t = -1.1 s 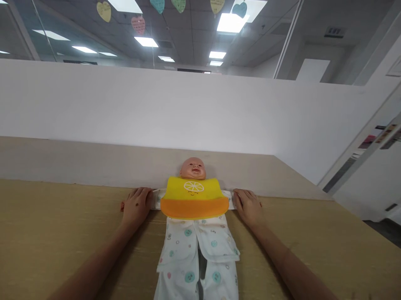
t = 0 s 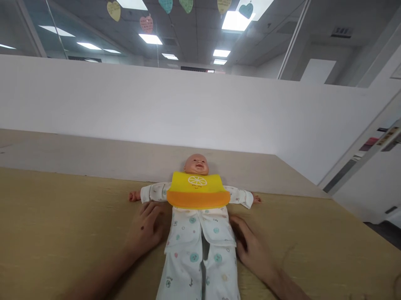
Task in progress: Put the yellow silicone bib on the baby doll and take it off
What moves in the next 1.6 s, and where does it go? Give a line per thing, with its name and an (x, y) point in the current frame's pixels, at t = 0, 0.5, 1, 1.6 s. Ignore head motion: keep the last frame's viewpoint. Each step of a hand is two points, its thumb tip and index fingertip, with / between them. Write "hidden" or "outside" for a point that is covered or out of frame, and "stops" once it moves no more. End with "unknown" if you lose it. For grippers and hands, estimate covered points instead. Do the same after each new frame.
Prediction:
left hand: (156, 225)/(164, 218) (170, 250)/(175, 224) (167, 247)/(173, 223) (166, 246)/(171, 242)
right hand: (242, 244)/(229, 219) (229, 245)/(226, 223) (223, 244)/(224, 224) (221, 249)/(224, 225)

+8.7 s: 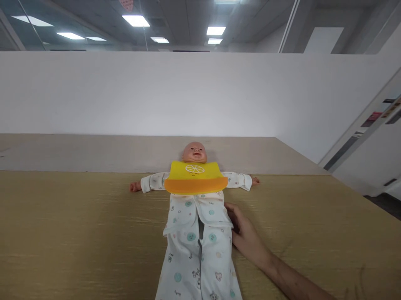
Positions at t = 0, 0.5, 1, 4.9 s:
yellow silicone bib: (195, 178) (195, 178) (195, 178) (194, 280)
baby doll in white pajamas: (197, 205) (197, 205) (197, 205) (192, 233)
right hand: (223, 227)/(221, 206) (227, 232)/(220, 207) (233, 179)/(230, 176) unknown

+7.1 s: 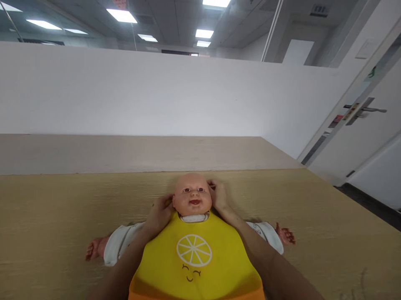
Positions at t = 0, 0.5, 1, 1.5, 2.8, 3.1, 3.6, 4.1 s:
yellow silicone bib: (195, 261) (195, 259) (195, 261) (197, 259) (190, 260) (190, 258) (194, 262) (285, 234)
left hand: (177, 204)/(183, 199) (177, 205)/(182, 197) (176, 204)/(181, 197) (171, 196)/(174, 193) (174, 202)/(179, 189) (177, 207)/(178, 184) (172, 199)/(176, 185) (165, 195)/(167, 191)
right hand: (205, 184)/(202, 187) (206, 185)/(203, 189) (207, 187)/(204, 188) (214, 185)/(214, 188) (177, 210)/(174, 202) (175, 215)/(173, 208) (199, 197)/(191, 192) (325, 135)/(310, 136)

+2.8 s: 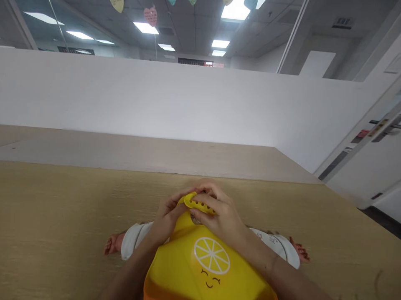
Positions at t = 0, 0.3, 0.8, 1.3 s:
yellow silicone bib: (206, 260) (206, 258) (212, 262) (304, 248)
left hand: (191, 203)/(195, 192) (194, 208)/(194, 187) (190, 200)/(192, 188) (180, 196)/(180, 192)
right hand: (194, 211)/(191, 203) (193, 216)/(191, 209) (217, 201)/(209, 195) (350, 153)/(333, 152)

